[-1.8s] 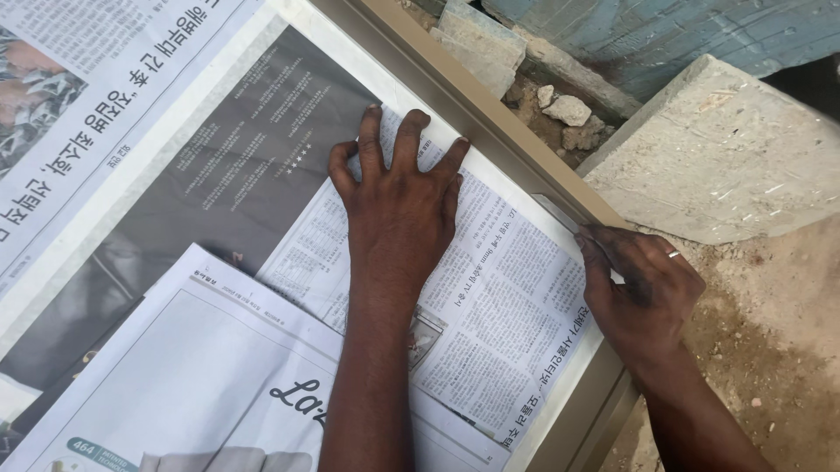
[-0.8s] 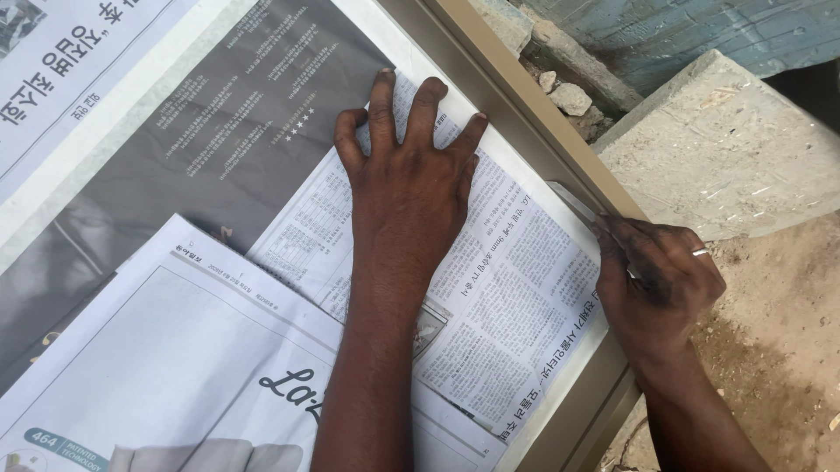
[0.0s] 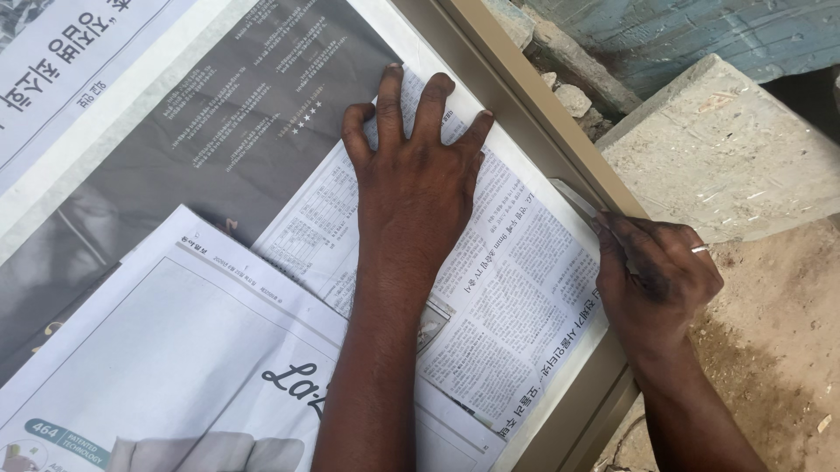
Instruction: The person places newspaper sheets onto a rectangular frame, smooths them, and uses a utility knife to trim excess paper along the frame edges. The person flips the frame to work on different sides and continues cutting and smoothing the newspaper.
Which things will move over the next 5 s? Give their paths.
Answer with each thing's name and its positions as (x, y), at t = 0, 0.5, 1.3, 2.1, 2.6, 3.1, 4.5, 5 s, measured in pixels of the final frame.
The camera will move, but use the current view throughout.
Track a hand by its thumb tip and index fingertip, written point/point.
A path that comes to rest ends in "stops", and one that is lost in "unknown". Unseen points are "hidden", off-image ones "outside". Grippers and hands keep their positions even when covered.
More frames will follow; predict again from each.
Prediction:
left hand: (481, 159)/(483, 125) (480, 157)/(482, 126) (480, 156)/(482, 125) (480, 155)/(484, 124) (481, 152)/(484, 124) (480, 155)/(483, 126) (515, 188)/(527, 179) (515, 187)/(529, 178)

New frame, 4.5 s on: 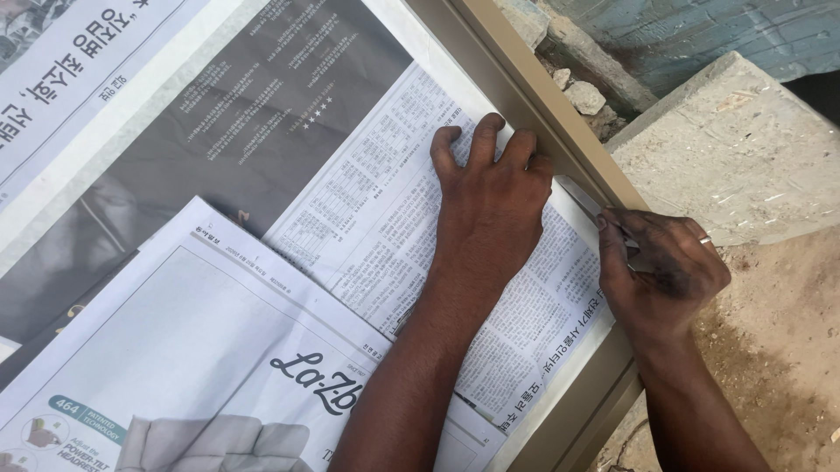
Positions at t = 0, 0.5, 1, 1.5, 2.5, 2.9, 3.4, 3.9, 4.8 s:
utility knife blade: (595, 210) (594, 209) (595, 209) (594, 207) (597, 208) (596, 206) (593, 202) (595, 201) (619, 215)
right hand: (608, 216)/(615, 212) (607, 214)/(612, 214) (606, 215)/(610, 214) (604, 211)/(608, 210) (614, 217)/(613, 212) (611, 214)/(611, 212) (605, 210)/(609, 209) (610, 212)/(610, 210) (633, 218)/(641, 224)

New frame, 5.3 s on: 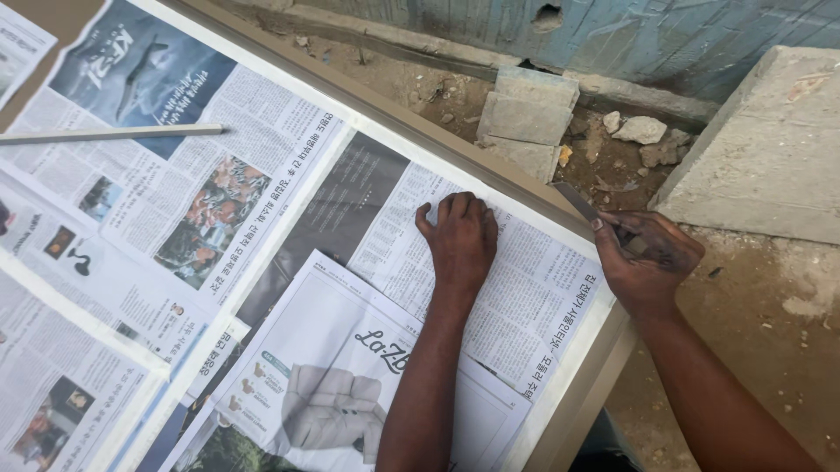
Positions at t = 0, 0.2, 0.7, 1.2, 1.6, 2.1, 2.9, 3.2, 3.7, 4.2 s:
utility knife blade: (589, 215) (591, 247) (587, 251) (531, 273) (569, 291) (554, 307) (544, 228) (529, 206) (536, 205) (540, 203)
left hand: (490, 215)/(482, 208) (466, 221)/(459, 220) (363, 299)/(354, 293) (527, 275)/(539, 265) (490, 236)/(469, 205) (493, 208)/(471, 195) (418, 174)/(384, 157) (430, 164)/(395, 138) stops
right hand: (602, 219)/(607, 217) (605, 251)/(610, 248) (599, 260)/(600, 247) (547, 287)/(546, 273) (584, 306)/(583, 293) (574, 321)/(570, 306) (546, 244)/(545, 226) (541, 221)/(540, 206) (545, 221)/(547, 208) (548, 220)/(554, 210)

